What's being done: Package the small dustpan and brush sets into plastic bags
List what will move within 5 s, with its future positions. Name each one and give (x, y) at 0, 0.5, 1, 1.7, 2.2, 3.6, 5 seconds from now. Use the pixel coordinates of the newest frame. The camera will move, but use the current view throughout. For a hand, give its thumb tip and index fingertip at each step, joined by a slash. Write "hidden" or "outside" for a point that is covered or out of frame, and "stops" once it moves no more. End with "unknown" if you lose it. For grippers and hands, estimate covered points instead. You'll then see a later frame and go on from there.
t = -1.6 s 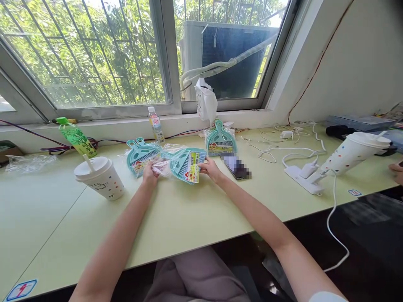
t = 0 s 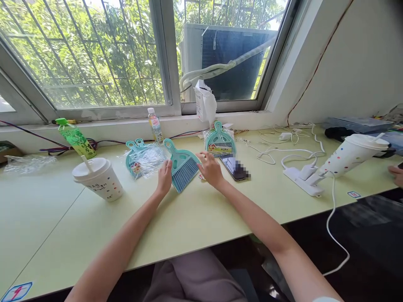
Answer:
teal dustpan: (183, 168) (188, 171) (190, 175) (193, 181) (197, 182) (181, 168) (186, 165)
teal hand brush: (183, 167) (188, 173) (203, 171) (194, 179) (196, 180) (180, 167) (185, 163)
colorful paper label: (203, 177) hidden hidden (226, 184) hidden (210, 180) (190, 168)
left hand: (172, 161)/(176, 164) (181, 165)/(186, 169) unknown
right hand: (199, 164)/(196, 155) (190, 166)/(190, 166) (206, 155)/(204, 161) (196, 167)/(197, 168) (197, 165)/(197, 159) (208, 181)/(202, 168) (198, 163)/(204, 159)

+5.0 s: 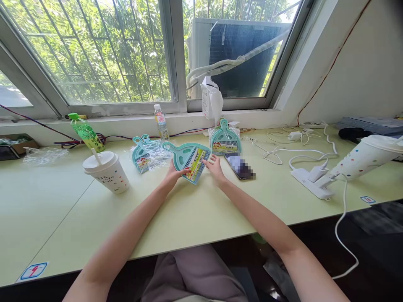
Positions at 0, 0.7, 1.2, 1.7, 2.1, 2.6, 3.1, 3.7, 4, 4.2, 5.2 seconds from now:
teal dustpan: (190, 161) (201, 157) (200, 163) (198, 163) (195, 165) (196, 164) (197, 160) (192, 159) (196, 158) (189, 163) (193, 156)
teal hand brush: (189, 159) (200, 156) (198, 162) (197, 162) (194, 165) (195, 164) (196, 159) (191, 157) (194, 156) (187, 161) (192, 154)
colorful paper label: (195, 164) (206, 160) (204, 164) (203, 165) (200, 166) (201, 165) (203, 162) (197, 161) (199, 161) (193, 166) (197, 161)
clear plastic bag: (155, 155) (155, 155) (155, 155) (155, 156) (155, 158) (155, 159) (155, 152) (161, 147) (162, 149) (171, 146) (189, 149)
left hand: (191, 170)/(183, 156) (176, 171)/(183, 170) (173, 166)/(175, 163) (167, 169)/(172, 169) (165, 170)/(170, 170) (164, 169)/(165, 172) (159, 160)/(161, 158) (169, 158)/(172, 156) (165, 157)/(166, 155) (172, 159)/(173, 155) (184, 161)/(187, 156)
right hand: (202, 160)/(208, 156) (206, 161)/(208, 158) (205, 165)/(206, 162) (203, 166)/(205, 162) (201, 168)/(202, 164) (202, 167)/(203, 163) (205, 163)/(205, 158) (199, 163)/(200, 159) (199, 162)/(202, 159) (194, 166)/(196, 162) (197, 162)/(200, 159)

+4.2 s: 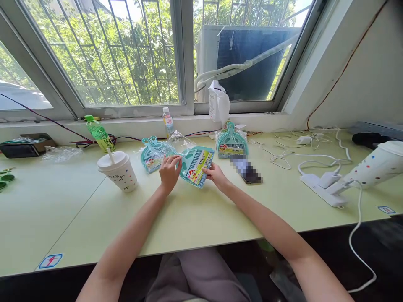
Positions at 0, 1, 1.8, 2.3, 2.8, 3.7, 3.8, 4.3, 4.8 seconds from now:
teal dustpan: (196, 164) (200, 158) (206, 152) (207, 153) (202, 156) (200, 157) (204, 156) (204, 153) (201, 157)
teal hand brush: (195, 163) (199, 156) (206, 151) (206, 151) (202, 154) (198, 156) (202, 154) (202, 150) (200, 155)
colorful paper label: (200, 167) (204, 163) (210, 158) (210, 158) (207, 161) (208, 158) (208, 161) (208, 159) (204, 162)
clear plastic bag: (180, 148) (197, 151) (206, 148) (206, 149) (201, 149) (198, 152) (202, 152) (204, 153) (201, 157)
left hand: (180, 160)/(181, 157) (191, 162)/(194, 158) (195, 160)/(199, 160) (203, 166)/(200, 160) (196, 169)/(198, 154) (203, 177)/(210, 165) (201, 173)/(202, 159) (209, 172)/(204, 162) (199, 167)/(194, 162)
right hand: (201, 167)/(203, 164) (204, 164)/(207, 161) (209, 161)/(213, 158) (210, 161)/(213, 158) (205, 164)/(208, 160) (203, 165)/(206, 162) (206, 163)/(209, 161) (209, 161)/(212, 158) (205, 164)/(207, 160)

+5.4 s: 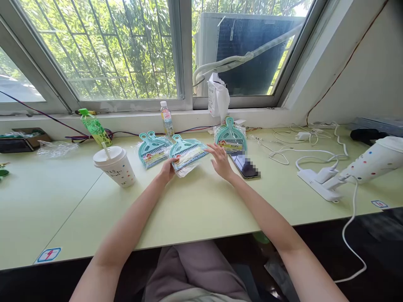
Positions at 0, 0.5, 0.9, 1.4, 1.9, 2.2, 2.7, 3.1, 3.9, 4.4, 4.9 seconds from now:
teal dustpan: (187, 154) (196, 157) (199, 158) (201, 153) (183, 153) (162, 147) (152, 148) stops
teal hand brush: (186, 152) (195, 155) (198, 155) (201, 150) (183, 150) (162, 145) (152, 146) stops
colorful paper label: (189, 159) (197, 163) (200, 164) (201, 159) (183, 160) (163, 153) (154, 154) (154, 158) stops
clear plastic bag: (188, 158) (196, 159) (199, 159) (201, 154) (183, 154) (162, 148) (153, 149) stops
teal dustpan: (231, 138) (231, 138) (231, 138) (231, 138) (231, 138) (231, 138) (231, 138) (229, 137) (229, 138) (220, 134) (200, 163)
teal hand brush: (231, 135) (231, 135) (231, 135) (231, 135) (231, 135) (231, 135) (231, 135) (229, 134) (229, 136) (220, 131) (199, 160)
colorful paper label: (232, 146) (232, 146) (232, 146) (232, 146) (232, 146) (232, 146) (232, 146) (228, 145) (228, 146) (219, 142) (201, 170)
clear plastic bag: (231, 137) (231, 137) (231, 137) (231, 137) (231, 137) (231, 137) (231, 137) (229, 136) (229, 138) (221, 135) (201, 167)
left hand: (179, 159)/(181, 156) (191, 168)/(192, 163) (193, 168)/(192, 161) (194, 165)/(179, 149) (170, 158)/(167, 160) (151, 156)/(150, 157) (145, 158)/(140, 157) (147, 158)/(137, 156) (171, 164)/(176, 166) (171, 162)/(173, 163) (187, 156)/(194, 157)
right hand: (210, 159)/(203, 154) (208, 158)/(207, 158) (207, 158)/(212, 152) (210, 155)/(216, 149) (202, 160)/(204, 155) (200, 166)/(198, 164) (206, 162)/(202, 162) (243, 140)/(249, 136) (245, 141)/(245, 141) (238, 132)/(238, 133) (218, 154)/(219, 157)

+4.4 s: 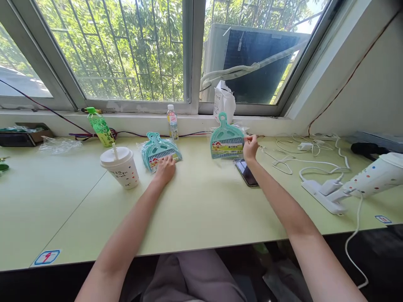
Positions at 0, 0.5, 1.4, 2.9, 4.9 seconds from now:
teal dustpan: (227, 140) (208, 168) (208, 165) (214, 164) (191, 158)
teal hand brush: (227, 138) (207, 166) (208, 164) (214, 162) hidden
colorful paper label: (227, 148) (209, 175) (213, 171) (216, 166) (223, 178)
clear plastic bag: (228, 142) (209, 173) (209, 168) (170, 145) (172, 145)
left hand: (176, 165)/(177, 166) (194, 161)/(200, 161) (189, 160)/(196, 164) (169, 151)/(174, 148) (175, 152)/(178, 153)
right hand: (245, 139)/(245, 140) (224, 160)/(225, 163) (216, 167)/(222, 163) (222, 165)/(225, 160) unknown

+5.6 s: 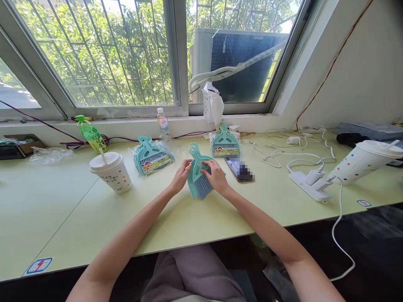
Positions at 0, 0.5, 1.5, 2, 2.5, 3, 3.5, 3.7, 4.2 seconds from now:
teal dustpan: (195, 176) (203, 176) (201, 178) (190, 167) (186, 166) (196, 169) (193, 166) (195, 165) (209, 157)
teal hand brush: (200, 174) (202, 174) (201, 176) (189, 166) (186, 165) (195, 166) (192, 163) (194, 163) (208, 155)
colorful paper label: hidden hidden hidden (219, 179) (214, 161) (201, 181) (198, 170) (199, 170) (214, 161)
left hand: (192, 164)/(195, 162) (198, 167)/(196, 163) (197, 167)/(200, 165) (186, 165)/(186, 163) (184, 165)/(182, 161) (200, 177)/(195, 162) (194, 173)/(188, 162) (193, 173)/(191, 165) (186, 152)/(184, 147)
right hand: (203, 168)/(202, 164) (207, 164)/(207, 159) (204, 166)/(204, 165) (210, 169)/(208, 164) (217, 156)/(215, 156) (200, 168)/(208, 157) (208, 165)/(218, 159) (202, 170)/(205, 165) (214, 162)/(219, 159)

